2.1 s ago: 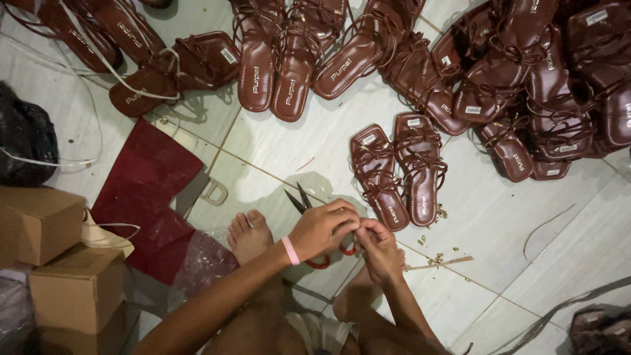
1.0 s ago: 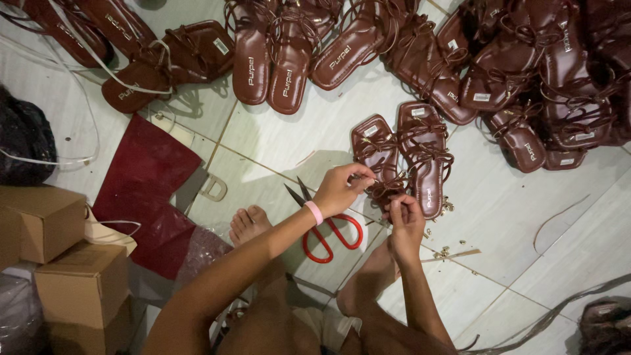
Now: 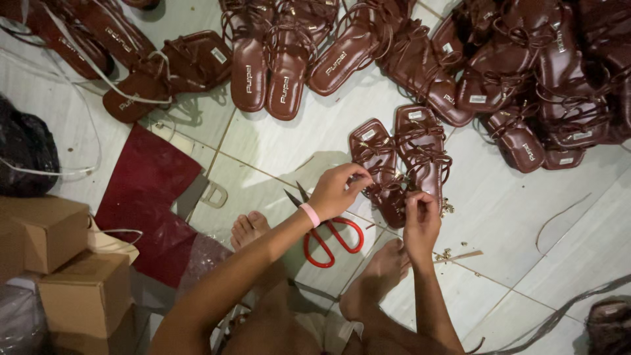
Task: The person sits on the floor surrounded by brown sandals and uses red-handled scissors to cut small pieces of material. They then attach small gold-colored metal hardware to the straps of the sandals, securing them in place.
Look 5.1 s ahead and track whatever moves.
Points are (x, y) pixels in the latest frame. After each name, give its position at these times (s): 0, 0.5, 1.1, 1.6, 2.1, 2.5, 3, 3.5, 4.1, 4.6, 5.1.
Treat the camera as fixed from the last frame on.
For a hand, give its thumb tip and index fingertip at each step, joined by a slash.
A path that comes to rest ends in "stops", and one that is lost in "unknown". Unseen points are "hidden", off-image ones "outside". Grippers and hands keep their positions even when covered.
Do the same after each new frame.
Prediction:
brown strappy sandal: (379, 171) (379, 171) (379, 171) (379, 171) (379, 171) (375, 170) (351, 152) (357, 151) stops
brown strappy sandal: (421, 160) (421, 160) (433, 166) (434, 165) (434, 165) (423, 160) (400, 179) (396, 198) stops
left hand: (368, 182)/(367, 179) (378, 176)/(377, 167) (421, 154)/(430, 149) (432, 155)/(433, 151) (428, 154)/(435, 148) (374, 185)/(383, 158) (360, 192)/(361, 147) (376, 196)/(400, 185) (386, 201)/(398, 195) (378, 205)/(397, 198) (390, 206)/(396, 201)
right hand: (412, 200)/(412, 197) (406, 202)/(405, 201) (451, 203)/(452, 199) (454, 196)/(456, 195) (445, 192)/(447, 191) (435, 190)/(439, 189) (409, 216)/(410, 212) (425, 225)/(430, 222) (410, 212)/(414, 207) (412, 217)/(410, 209) (410, 218)/(415, 212)

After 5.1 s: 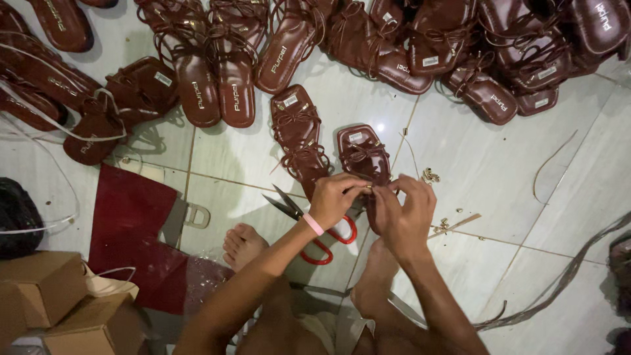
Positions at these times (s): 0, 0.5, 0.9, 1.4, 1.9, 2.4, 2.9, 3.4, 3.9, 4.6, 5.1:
right hand: (379, 194)/(380, 187) (383, 196)/(384, 189) (383, 198)/(381, 190) (380, 200)/(381, 192) (378, 208)/(378, 193) (377, 207)/(375, 192) (373, 207)/(375, 194) (374, 206)/(373, 195) (374, 211)/(374, 197) stops

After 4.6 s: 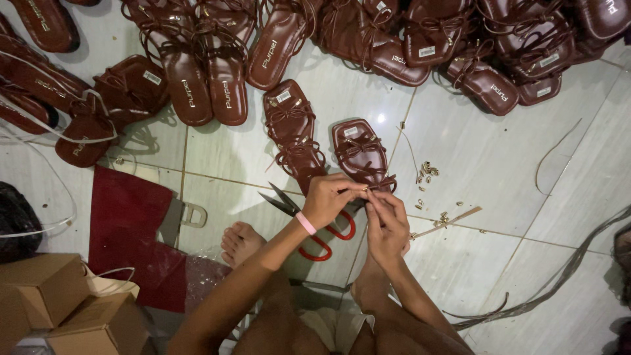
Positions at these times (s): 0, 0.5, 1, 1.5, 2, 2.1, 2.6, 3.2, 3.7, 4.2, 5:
right hand: (370, 206)/(370, 193) (372, 206)/(372, 192) (371, 203)/(372, 193) (379, 193)/(379, 180) (376, 195)/(374, 188) stops

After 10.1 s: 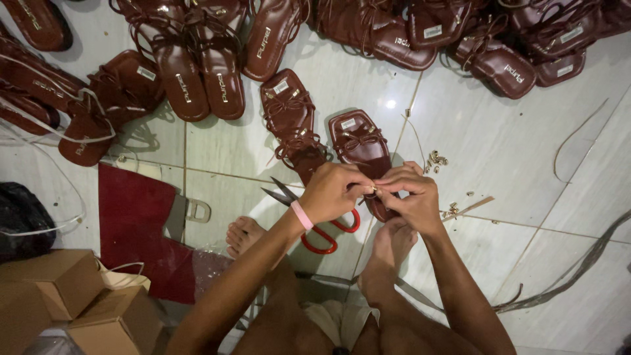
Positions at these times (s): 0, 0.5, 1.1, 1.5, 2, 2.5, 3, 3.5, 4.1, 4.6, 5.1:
brown strappy sandal: (294, 126) (294, 126) (294, 126) (294, 126) (294, 126) (294, 126) (289, 136) (244, 134) (185, 86) (193, 89) (198, 88)
brown strappy sandal: (364, 163) (365, 162) (365, 163) (365, 163) (364, 164) (361, 161) (354, 172) (328, 124) (249, 86) stops
brown strappy sandal: (377, 29) (377, 29) (377, 29) (377, 29) (377, 29) (377, 29) (377, 29) (377, 29) (377, 29) (348, 16) (350, 94)
small gold metal end cap: (376, 188) (370, 177) (369, 175) (369, 174) (371, 175) hidden hidden hidden hidden hidden hidden
left hand: (368, 188)/(370, 185) (365, 178)/(365, 171) (362, 176)/(366, 169) (364, 176)/(363, 170) (366, 176)/(367, 167) (296, 169)/(267, 161) (276, 159)/(270, 144) (224, 171)/(219, 155) (187, 143)/(157, 129) (253, 162)/(252, 151) (252, 174)/(247, 159)
right hand: (379, 192)/(380, 187) (376, 186)/(379, 175) (378, 180)/(378, 175) (376, 178)/(378, 174) (377, 177)/(378, 174) (380, 195)/(406, 154) (384, 176)/(385, 167) (357, 133)/(349, 121) (364, 63)/(364, 48) (356, 63)/(383, 14) (342, 147)/(375, 125)

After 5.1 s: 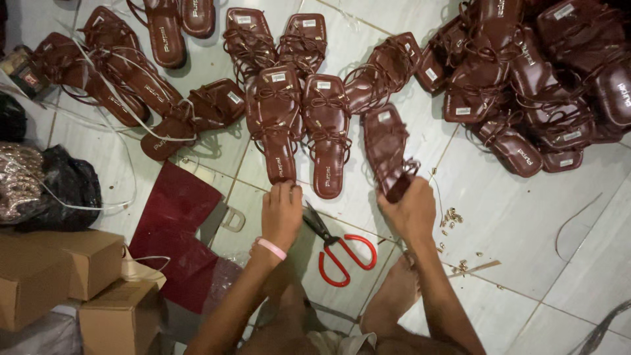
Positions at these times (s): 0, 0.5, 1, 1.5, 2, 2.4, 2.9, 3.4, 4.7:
brown strappy sandal: (387, 153) (370, 180) (316, 180) stops
red-handled scissors: (332, 241) (332, 241) (332, 241) (332, 241) (332, 241) (332, 241) (332, 241) (332, 241) (255, 259)
short thin reddish-brown strip: hidden hidden hidden outside outside outside hidden hidden (339, 258)
left hand: (298, 200)/(297, 188) (325, 208)/(326, 194) (333, 258)/(342, 239) outside (502, 348)/(512, 333) (494, 351)/(507, 336) outside/(494, 351) outside (317, 268)/(318, 262)
right hand: (378, 194)/(410, 181) (376, 227)/(398, 206) (468, 323)/(472, 311) outside outside outside outside outside (274, 312)/(277, 300)

